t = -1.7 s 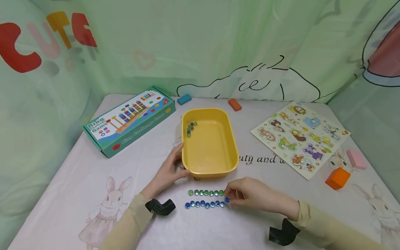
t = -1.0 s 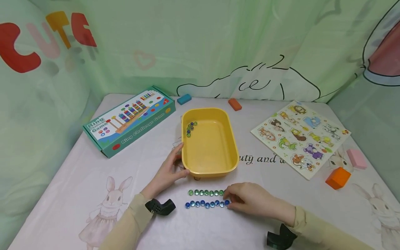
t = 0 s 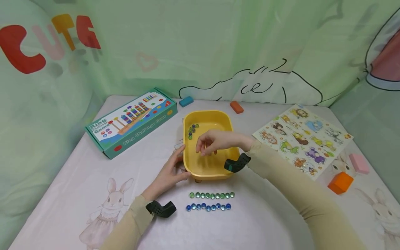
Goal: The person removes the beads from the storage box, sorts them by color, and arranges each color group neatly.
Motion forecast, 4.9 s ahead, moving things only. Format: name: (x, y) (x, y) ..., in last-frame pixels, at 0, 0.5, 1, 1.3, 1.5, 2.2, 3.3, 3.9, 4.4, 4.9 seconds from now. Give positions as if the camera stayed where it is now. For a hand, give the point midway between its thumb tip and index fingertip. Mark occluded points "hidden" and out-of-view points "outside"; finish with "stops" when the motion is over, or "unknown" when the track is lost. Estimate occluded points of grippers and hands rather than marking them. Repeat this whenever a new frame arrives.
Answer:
green glass bead: (197, 126) hidden hidden hidden hidden (220, 160) (238, 193) stops
right hand: (209, 153) (204, 138) (200, 142) (205, 149) (208, 150) (230, 161) (246, 194) (246, 195) (243, 187) (219, 156)

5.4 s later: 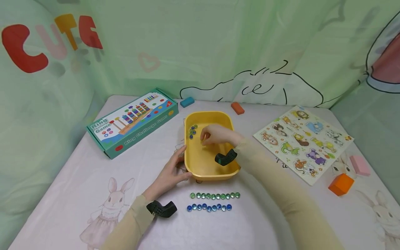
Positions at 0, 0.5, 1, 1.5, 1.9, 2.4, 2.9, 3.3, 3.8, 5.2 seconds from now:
blue glass bead: (191, 137) (191, 137) (197, 143) (205, 150) (211, 157) (230, 179) (238, 201) (237, 204) stops
right hand: (211, 142) (202, 138) (202, 144) (210, 153) (220, 160) (238, 181) (246, 203) (244, 206) (242, 206) (208, 155)

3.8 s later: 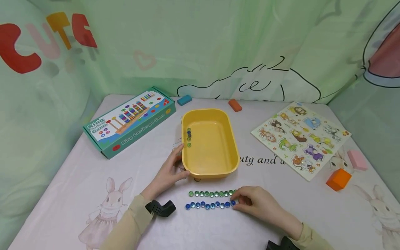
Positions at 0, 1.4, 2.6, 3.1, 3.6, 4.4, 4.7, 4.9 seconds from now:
green glass bead: (189, 145) (189, 145) hidden (193, 141) (208, 158) (241, 189) stops
right hand: (240, 204) (206, 153) (198, 144) (202, 142) (218, 159) (250, 189) (251, 192) (250, 193)

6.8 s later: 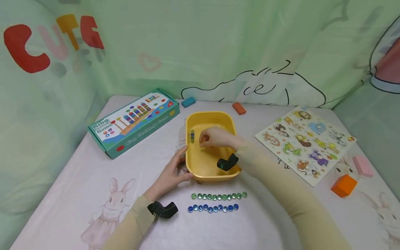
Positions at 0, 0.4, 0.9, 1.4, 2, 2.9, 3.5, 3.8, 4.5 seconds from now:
green glass bead: (192, 141) (196, 144) (201, 148) (207, 152) (230, 168) (250, 192) stops
right hand: (209, 145) (203, 142) (204, 146) (217, 153) (239, 169) (258, 193) (258, 193) (258, 182) (221, 155)

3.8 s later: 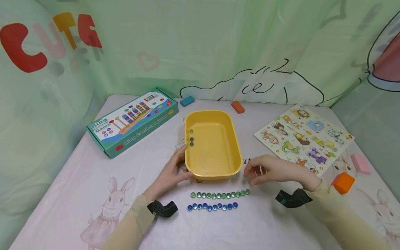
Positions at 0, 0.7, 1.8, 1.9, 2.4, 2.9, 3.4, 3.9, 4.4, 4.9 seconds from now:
blue glass bead: (192, 144) (192, 144) (192, 144) (192, 144) (205, 152) (214, 157) (243, 179) (247, 201) (243, 204) (242, 204)
right hand: (256, 181) (220, 154) (203, 143) (203, 144) (204, 147) (223, 158) (250, 180) (254, 201) (251, 205) (249, 205)

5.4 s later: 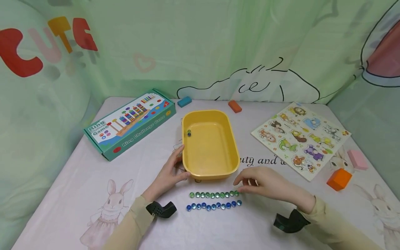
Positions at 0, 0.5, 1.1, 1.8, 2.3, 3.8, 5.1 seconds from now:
blue glass bead: (189, 135) (189, 135) (189, 135) (189, 135) (192, 136) (236, 178) (244, 202)
right hand: (244, 188) (225, 165) (204, 139) (198, 135) (202, 138) (245, 178) (253, 199)

